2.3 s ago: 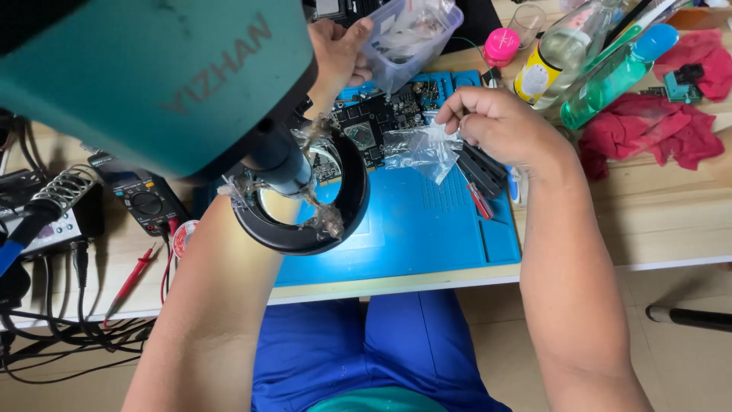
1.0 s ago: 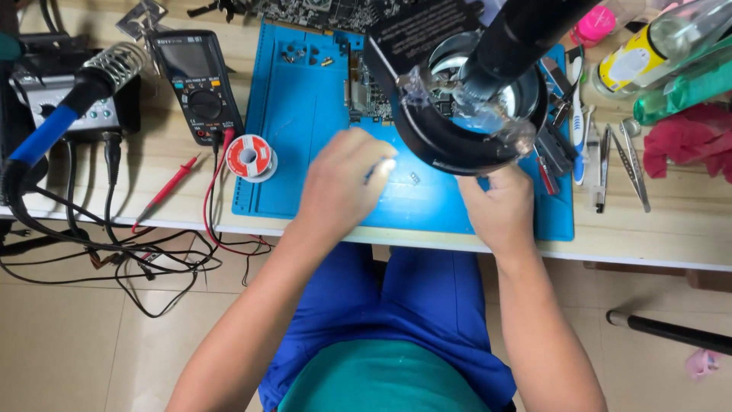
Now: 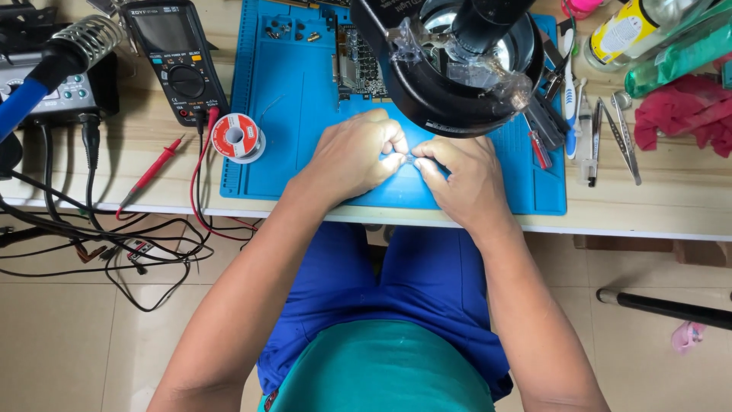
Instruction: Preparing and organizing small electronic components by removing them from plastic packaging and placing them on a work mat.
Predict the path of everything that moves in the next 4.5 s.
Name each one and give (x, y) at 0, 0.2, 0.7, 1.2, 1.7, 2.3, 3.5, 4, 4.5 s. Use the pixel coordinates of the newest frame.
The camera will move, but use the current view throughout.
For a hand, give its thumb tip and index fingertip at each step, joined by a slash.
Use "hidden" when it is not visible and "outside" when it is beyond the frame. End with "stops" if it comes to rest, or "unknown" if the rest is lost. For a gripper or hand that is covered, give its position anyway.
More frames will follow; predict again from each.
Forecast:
small black component strip: (411, 158) (407, 159) (405, 152) (406, 161) (408, 162) (407, 162) (405, 152) (402, 151) (398, 149)
right hand: (420, 158)/(418, 155) (418, 160)/(416, 158) (420, 149)/(411, 153) (429, 156)/(419, 141) (421, 159)/(417, 156) (418, 159)/(419, 157) (416, 149)/(419, 148) (414, 148)/(411, 140) (411, 148)/(408, 139)

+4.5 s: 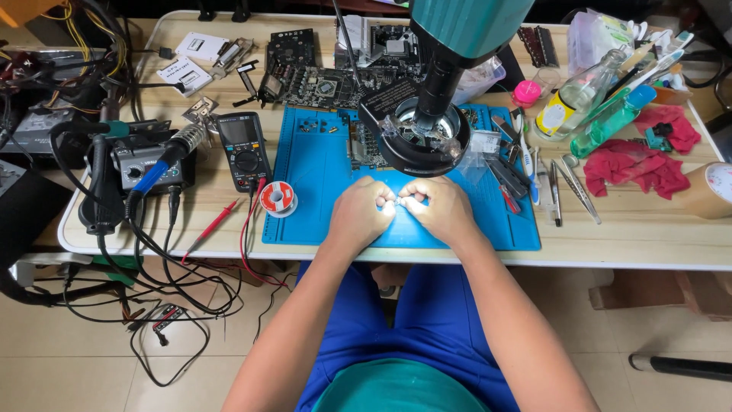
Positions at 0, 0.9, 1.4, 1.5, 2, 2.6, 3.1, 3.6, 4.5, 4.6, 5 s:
small clear zip bag: (474, 165) (474, 165) (474, 165) (474, 165) (474, 165) (474, 165) (474, 165) (474, 165) (430, 181) (427, 185) (425, 186)
left hand: (389, 205)/(391, 203) (388, 205)/(392, 201) (388, 205)/(391, 200) (389, 205)/(392, 197) (392, 202)/(388, 207) (389, 203)/(376, 215) (390, 202)/(381, 212) (387, 202)/(378, 209) (399, 195)/(396, 195) (402, 196)/(399, 201) (413, 187)/(414, 186)
right hand: (407, 201)/(405, 195) (408, 202)/(404, 195) (407, 202)/(403, 195) (408, 202)/(404, 196) (406, 203)/(408, 202) (428, 195)/(429, 202) (424, 201)/(423, 204) (465, 178)/(473, 165) (450, 181)/(450, 174) (433, 196)/(429, 187) (432, 190)/(431, 189)

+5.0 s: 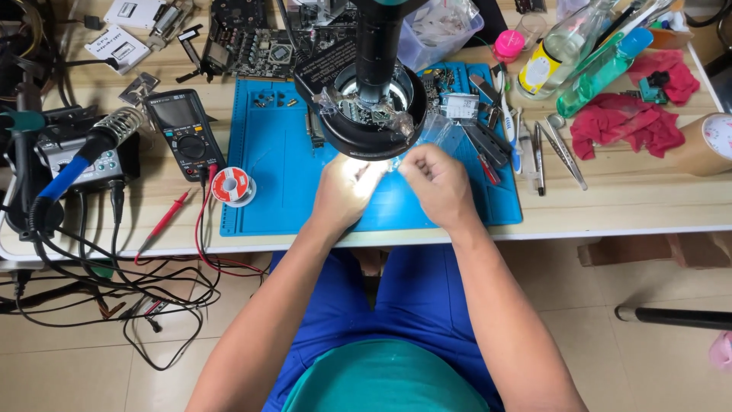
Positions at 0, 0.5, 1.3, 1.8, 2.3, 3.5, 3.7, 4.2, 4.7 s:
small clear zip bag: (395, 164) (408, 150) (397, 175) (394, 181) (392, 183) (392, 187) (391, 189) (389, 188) (394, 179)
left hand: (382, 165)/(383, 164) (391, 168)/(367, 152) (388, 157)/(377, 162) (389, 162)/(388, 169) (389, 161)/(386, 169) (390, 164)/(390, 166) (387, 162)/(390, 160) (388, 164)/(391, 160) (382, 158)/(383, 158)
right hand: (404, 167)/(403, 165) (443, 145)/(436, 148) (416, 159)/(415, 162) (417, 157)/(416, 160) (418, 159)/(417, 162) (415, 159)/(416, 161) (413, 161)/(414, 163) (406, 166)/(410, 164) (413, 168)/(416, 164)

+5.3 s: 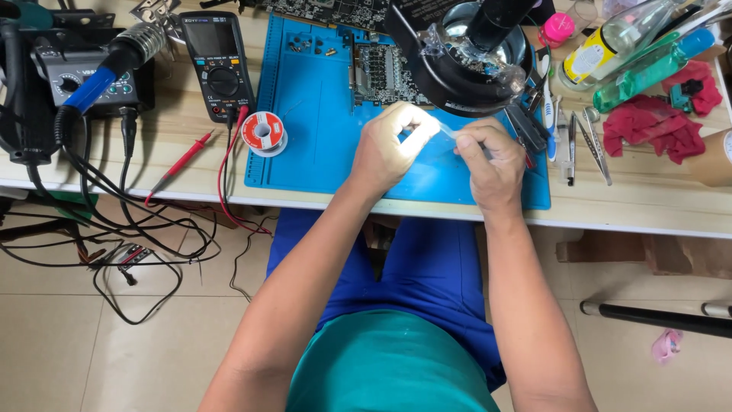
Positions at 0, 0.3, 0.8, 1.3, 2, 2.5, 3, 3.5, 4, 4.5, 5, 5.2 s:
small clear zip bag: (438, 152) (440, 150) (437, 155) (441, 151) outside hidden hidden hidden hidden hidden hidden hidden
frosted component bag: hidden hidden hidden hidden hidden hidden hidden (532, 13) (459, 138) (456, 131) outside outside
left hand: (434, 123)/(430, 129) (436, 125)/(428, 133) (446, 132)/(427, 135) (438, 134)/(429, 137) (433, 136)/(401, 150) (436, 136)/(401, 150) (424, 136)/(416, 147) (432, 119)/(426, 115) (437, 131)/(440, 134) (432, 129)/(435, 142) (433, 138)/(435, 145) (435, 141)/(435, 145)
right hand: (463, 132)/(455, 141) (466, 131)/(455, 139) (457, 130)/(452, 138) (455, 132)/(454, 135) outside outside outside outside (459, 81)/(466, 74) (455, 86)/(464, 71) outside outside

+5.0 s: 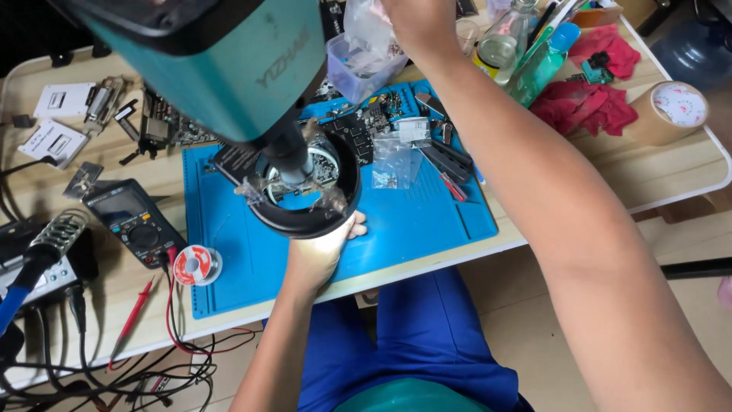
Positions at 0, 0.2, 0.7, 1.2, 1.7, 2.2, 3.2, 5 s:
frosted component bag: (368, 27) (370, 48) hidden hidden hidden hidden hidden hidden
clear bag of metal parts: hidden hidden hidden (383, 39) (387, 60) (448, 78) (467, 100) hidden
right hand: (367, 3)/outside (377, 12)/(365, 15) (359, 78)/(354, 66) (360, 0)/outside outside/(384, 30) (424, 57)/outside (426, 80)/(477, 59) unknown

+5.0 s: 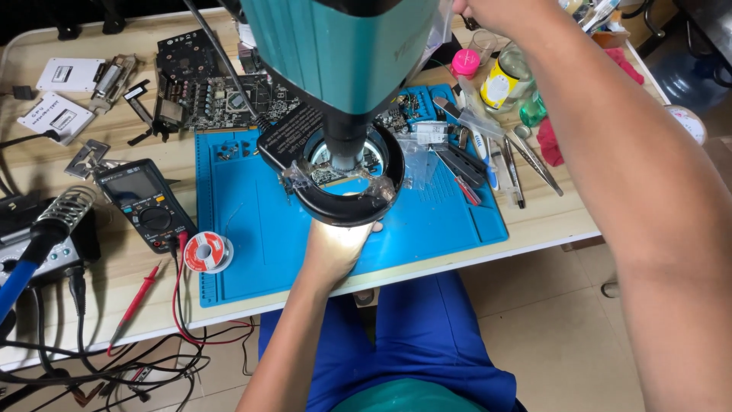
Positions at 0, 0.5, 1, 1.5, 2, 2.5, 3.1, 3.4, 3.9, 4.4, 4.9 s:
clear zip bag with tiny chips: hidden (420, 163) (399, 199) (405, 195) (407, 195) (414, 190) (418, 180) (416, 184) stops
left hand: (374, 207)/(382, 218) (355, 190)/(364, 169) (375, 200)/(367, 195) (375, 210)/(366, 191) (377, 209)/(370, 188) (380, 218)/(381, 197) (386, 221)/(380, 206) (383, 223)/(376, 206) (380, 221)/(371, 212) (377, 218)/(368, 216) (376, 218)/(375, 206)

